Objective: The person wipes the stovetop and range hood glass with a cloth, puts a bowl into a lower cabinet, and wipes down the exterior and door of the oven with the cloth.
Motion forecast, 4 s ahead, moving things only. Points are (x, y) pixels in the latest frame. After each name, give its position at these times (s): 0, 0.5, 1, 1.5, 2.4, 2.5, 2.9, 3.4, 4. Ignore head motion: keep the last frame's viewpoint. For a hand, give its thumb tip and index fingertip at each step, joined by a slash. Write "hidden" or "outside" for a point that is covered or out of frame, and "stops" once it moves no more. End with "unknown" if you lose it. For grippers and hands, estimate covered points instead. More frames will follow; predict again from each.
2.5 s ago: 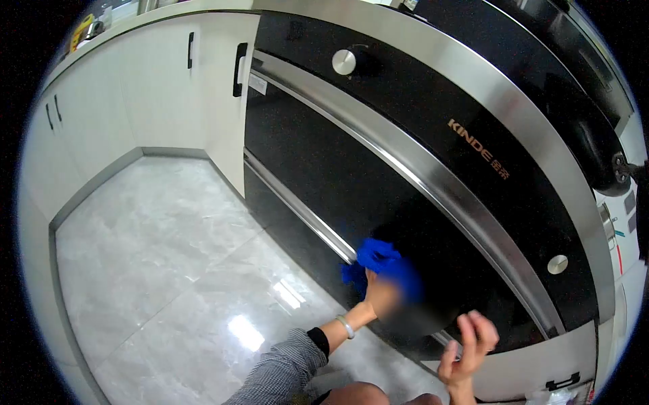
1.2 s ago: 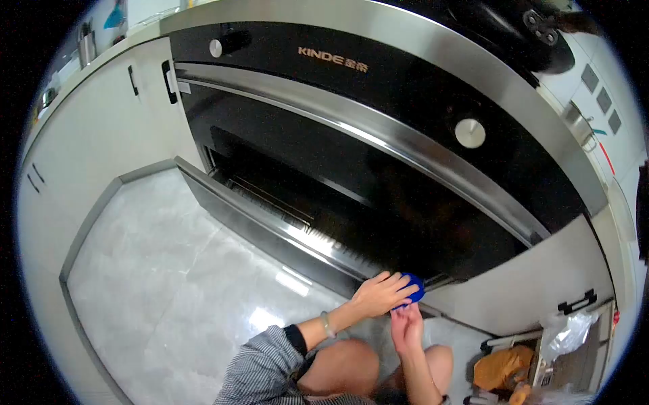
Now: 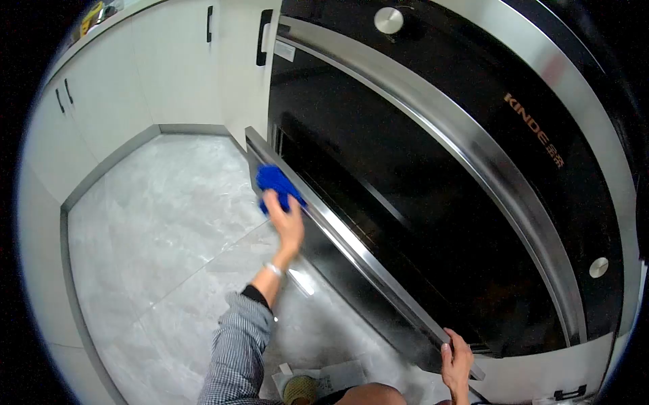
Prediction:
blue cleaning cloth: (278, 188) (262, 162) (285, 211) (267, 189) (316, 267) (357, 308) (315, 241) (392, 303) (397, 340)
short black drawer with steel handle: (340, 271) (340, 263) (336, 264) (329, 252) (322, 247) (325, 246) (336, 261) (361, 273) (364, 278)
left hand: (291, 198)/(277, 192) (260, 150)/(249, 144) (270, 189)/(268, 189) (255, 174)/(248, 167) (329, 273)/(311, 267) (376, 312)/(349, 295) (340, 267)/(318, 230) (413, 321)/(404, 302) (391, 345)/(392, 341)
right hand: (445, 345)/(448, 333) (444, 341)/(452, 327) (442, 343)/(450, 333) (436, 349)/(448, 334) (436, 348)/(445, 339) (439, 349)/(449, 338) (442, 349)/(447, 336) (469, 333)/(451, 324) (468, 337)/(454, 322)

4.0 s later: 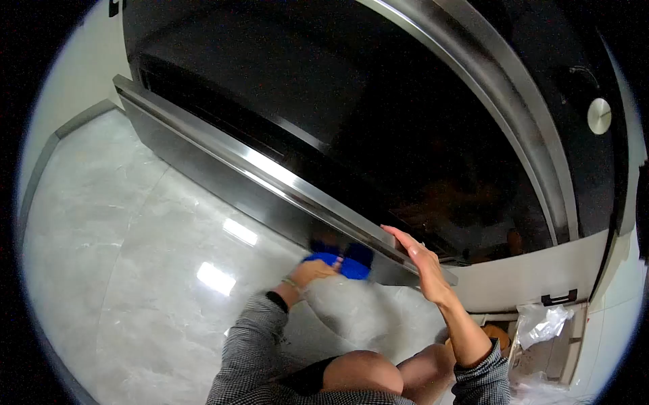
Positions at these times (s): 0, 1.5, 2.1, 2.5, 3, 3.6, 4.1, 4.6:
blue cleaning cloth: (339, 265) (173, 161) (364, 268) (243, 182) (219, 192) (433, 283) (290, 219) (178, 302)
short black drawer with steel handle: (256, 197) (193, 172) (200, 167) (187, 156) (184, 156) (245, 191) (274, 207) (274, 207)
left hand: (333, 273)/(334, 268) (180, 162)/(173, 161) (393, 295)/(399, 271) (245, 177)/(225, 158) (206, 184)/(208, 184) (368, 251)/(404, 255) (265, 213)/(279, 198) (129, 295)/(145, 253)
right hand: (414, 246)/(390, 228) (400, 245)/(384, 223) (403, 244)/(390, 224) (400, 242)/(385, 222) (394, 239)/(383, 220) (414, 252)/(393, 224) (481, 246)/(466, 210) (580, 180)/(573, 165)

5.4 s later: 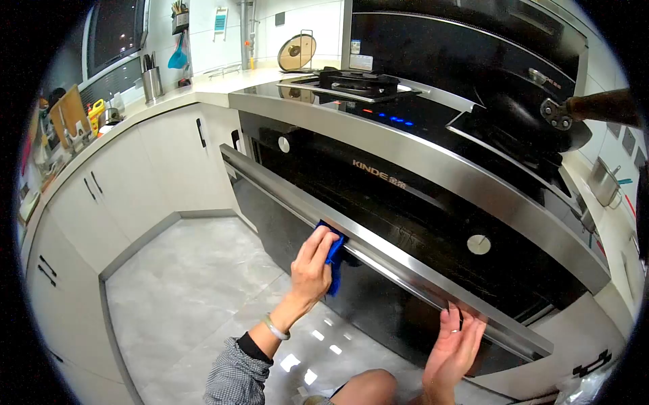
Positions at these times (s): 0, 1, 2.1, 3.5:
blue cleaning cloth: (332, 255) (297, 232) (231, 197) (273, 248)
tall black glass drawer with steel handle: (350, 294) (338, 286) (312, 276) (324, 288)
left hand: (316, 253)/(330, 232) (279, 233)/(290, 214) (221, 193)/(223, 177) (264, 240)/(272, 221)
right hand: (480, 321)/(478, 299) (466, 343)/(471, 313) (439, 367)/(466, 337) (443, 384)/(464, 337)

